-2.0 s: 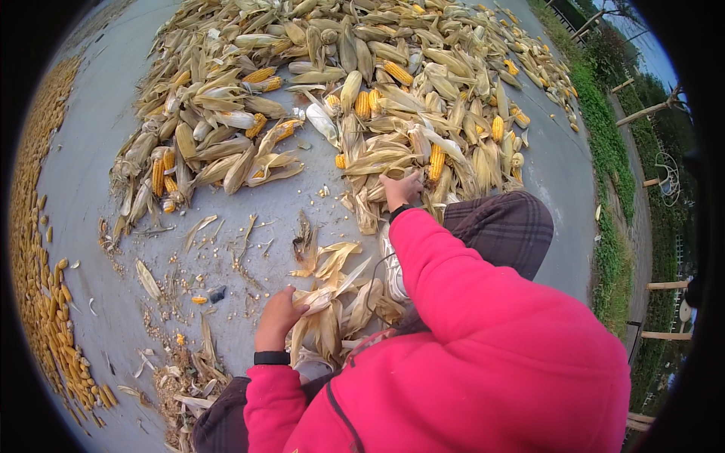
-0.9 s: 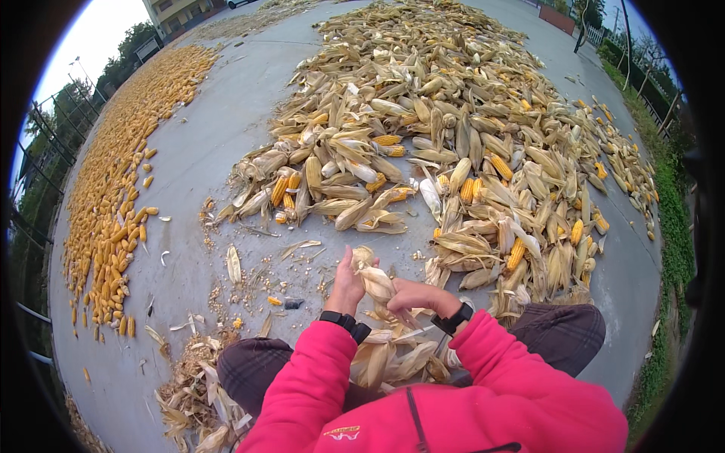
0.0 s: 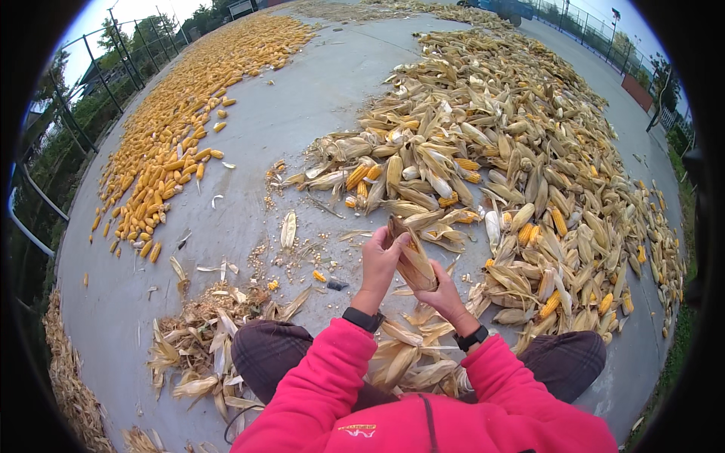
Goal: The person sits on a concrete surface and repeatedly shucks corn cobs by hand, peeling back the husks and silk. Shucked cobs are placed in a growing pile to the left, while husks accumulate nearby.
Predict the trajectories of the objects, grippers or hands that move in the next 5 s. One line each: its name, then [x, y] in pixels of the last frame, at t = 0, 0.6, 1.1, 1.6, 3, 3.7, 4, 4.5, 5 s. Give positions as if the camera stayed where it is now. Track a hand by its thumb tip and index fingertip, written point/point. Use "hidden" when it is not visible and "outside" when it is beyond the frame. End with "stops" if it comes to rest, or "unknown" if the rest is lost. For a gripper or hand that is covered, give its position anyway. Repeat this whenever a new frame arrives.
long corn cob with tan husk: [412, 258] [402, 263] [397, 268] [400, 268] [431, 263] [364, 240] hidden hidden hidden
corn cob with dark silk tip: [424, 220] [424, 220] [424, 220] [424, 220] [424, 220] [424, 220] [424, 220] [411, 226] [404, 250]
left hand: [403, 233]/[403, 231] [374, 238]/[382, 238] [374, 259]/[382, 260] [366, 275]/[373, 277] [441, 306]/[434, 285] [420, 356]/[420, 322] [414, 330]/[411, 312] [402, 278]/[394, 267] [403, 259]/[399, 254]
right hand: [412, 291]/[421, 260] [407, 294]/[419, 263] [386, 277]/[402, 255] [416, 238]/[417, 241] [429, 249]/[426, 252] [363, 237]/[361, 236] [269, 228]/[269, 211] [424, 233]/[424, 229] [401, 225]/[403, 218]

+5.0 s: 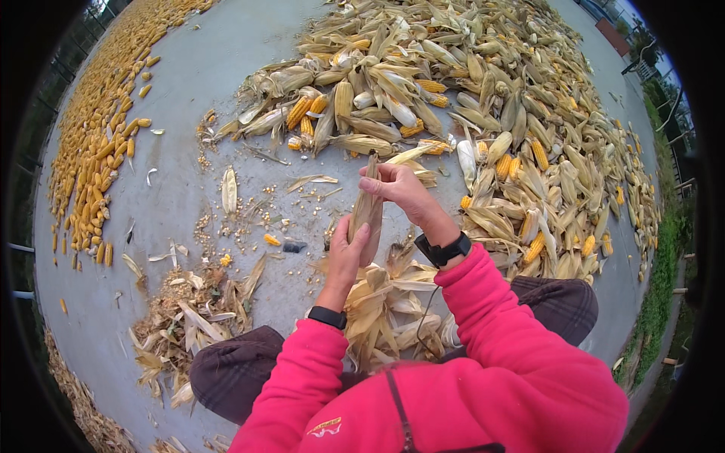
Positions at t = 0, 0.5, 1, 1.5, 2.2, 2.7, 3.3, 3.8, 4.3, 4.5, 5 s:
corn cob with dark silk tip: [367, 215] [370, 255] [383, 255] [415, 210] [354, 247] [371, 227] [332, 249] [346, 255] [366, 230] [365, 230] [389, 232]
left hand: [367, 226]/[361, 216] [362, 229]/[355, 225] [380, 251]/[377, 253] [367, 281]/[361, 279] [350, 226]/[348, 220] [340, 234]/[346, 222] [277, 220]/[285, 225] [314, 228]/[326, 228] [331, 234]/[306, 220] [386, 265]/[381, 251] [395, 332]/[393, 296]
right hand: [360, 185]/[362, 171] [365, 245]/[354, 236] [396, 220]/[398, 218] [437, 165]/[429, 160] [359, 240]/[361, 229] [402, 185]/[407, 183] [323, 276]/[335, 233] [338, 298]/[341, 220] [356, 245]/[357, 229] [362, 245]/[359, 233] [379, 218]/[381, 225]

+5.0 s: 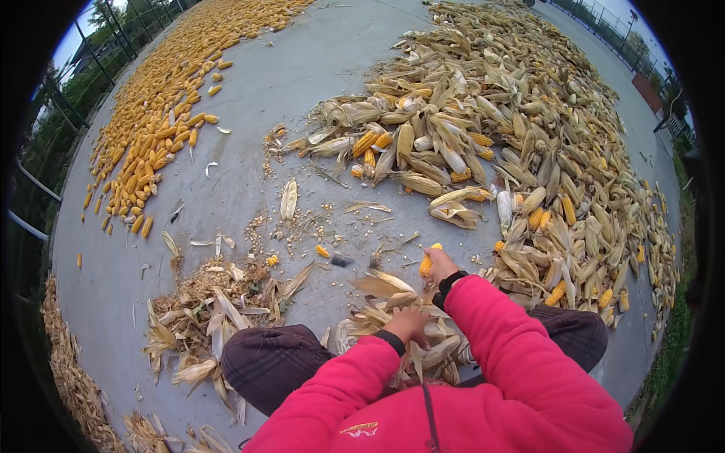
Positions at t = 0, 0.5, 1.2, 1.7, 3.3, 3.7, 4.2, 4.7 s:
short corn cob with loose husk: [455, 213] [461, 206] [392, 238] [407, 261] [419, 261] [419, 262] [336, 110] hidden
small orange corn cob with white husk bits: [478, 195] [478, 195] [478, 195] [478, 195] [478, 195] [478, 195] [478, 195] [463, 190]
left hand: [423, 350]/[425, 318] [402, 284]/[397, 275] [397, 246]/[391, 238] [386, 269]/[391, 270] [427, 281]/[425, 278] [420, 277]/[415, 285] [410, 285]/[395, 272] [395, 282]/[389, 277]
right hand: [425, 247]/[425, 254] [429, 208]/[436, 191] [394, 256]/[393, 245] [424, 256]/[419, 255] [407, 266]/[405, 255] [409, 264]/[408, 261] [366, 169]/[360, 150] [467, 198]/[467, 185]

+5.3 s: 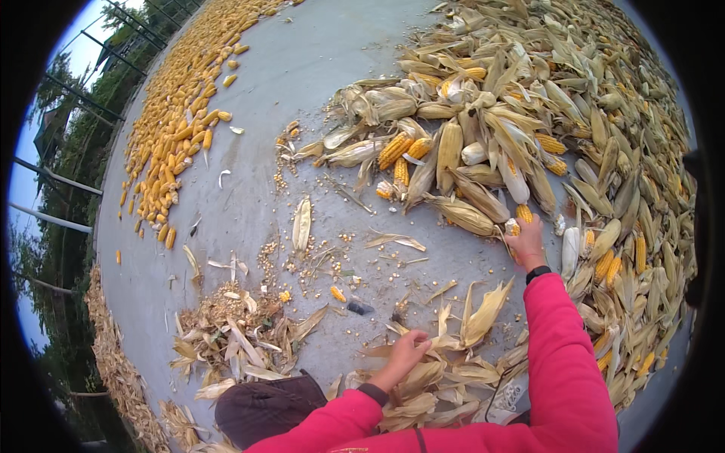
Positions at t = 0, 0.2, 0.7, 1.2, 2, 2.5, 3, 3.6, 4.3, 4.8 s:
small orange corn cob with white husk bits: [519, 222] [519, 285] hidden hidden hidden hidden hidden hidden hidden hidden
corn cob with brownish husk: [481, 198] [481, 198] [481, 198] [477, 245] [369, 438] [480, 329] [437, 379] [392, 394] [374, 387] [439, 352]
left hand: [429, 342]/[425, 336] [437, 342]/[433, 337] [423, 344]/[419, 336] [415, 332]/[415, 326] [375, 397]/[367, 392] [288, 414]/[293, 417] [428, 369]/[430, 336] [387, 339]/[392, 337] [338, 328]/[354, 330] [352, 320]/[355, 323]
right hand: [510, 236]/[517, 224] [526, 265]/[525, 267] [351, 206]/[358, 180] [467, 262]/[487, 250] [377, 413]/[370, 408] [523, 305]/[530, 304] [448, 380]/[440, 378] [414, 384]/[409, 383] [372, 414]/[407, 362] [422, 353]/[432, 332]

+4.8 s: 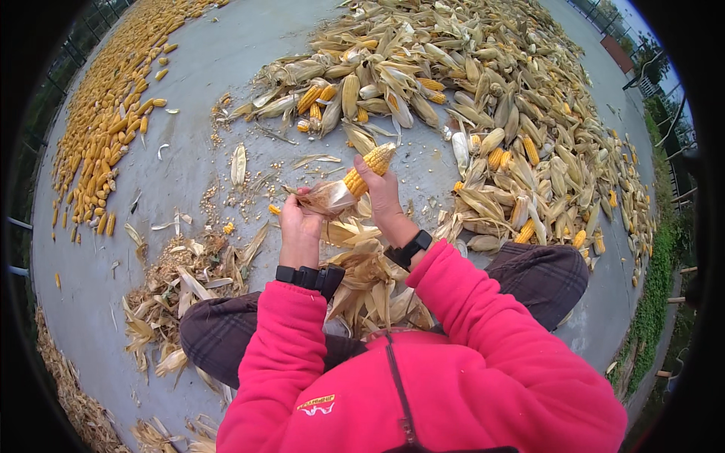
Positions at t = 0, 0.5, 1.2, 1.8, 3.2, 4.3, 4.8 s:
corn cob with brownish husk: [368, 171] [375, 176] [376, 188] [405, 186] hidden hidden hidden
corn cob with pale yellow husk: [360, 138] [360, 138] [360, 138] [360, 138] [354, 150] [342, 206] [366, 179]
left hand: [296, 192]/[300, 189] [376, 211]/[363, 184] [384, 223]/[376, 217] [376, 232]/[364, 203] [337, 205]/[334, 205] [332, 174]/[322, 165] [351, 185]/[349, 186]
right hand: [355, 158]/[358, 163] [378, 153]/[369, 166] [368, 187]/[367, 189] [397, 180]/[395, 184] [356, 170]/[362, 167] [336, 180]/[335, 170] [374, 144]/[381, 142]

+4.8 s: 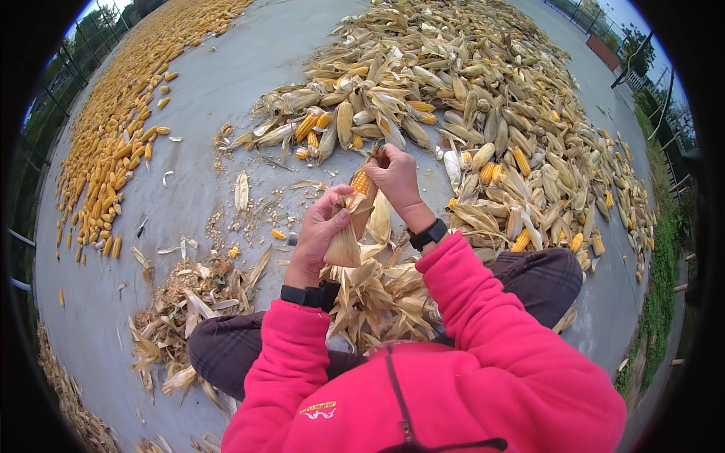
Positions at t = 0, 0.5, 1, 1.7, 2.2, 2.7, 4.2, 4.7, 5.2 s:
corn cob with pale yellow husk: [359, 198] [381, 183] [371, 192] [363, 191] [392, 229] [139, 95] hidden hidden hidden
plump corn cob with straw-colored husk: [344, 122] [344, 122] [344, 122] [344, 122] [344, 122] [344, 122] [325, 216] [352, 175] [338, 197]
left hand: [345, 204]/[343, 205] [365, 214]/[343, 194] [380, 217]/[359, 194] [372, 212]/[365, 205] [394, 278]/[386, 260] [334, 252]/[315, 254] [320, 186]/[313, 177] [331, 216]/[334, 208] [341, 187]/[325, 178]
right hand: [366, 166]/[372, 165] [398, 148]/[394, 151] [362, 175]/[360, 180] [363, 191]/[358, 195] [381, 221]/[381, 230] [271, 151]/[274, 144] [326, 188]/[323, 178] [372, 122]/[376, 126] [331, 153]/[329, 148]

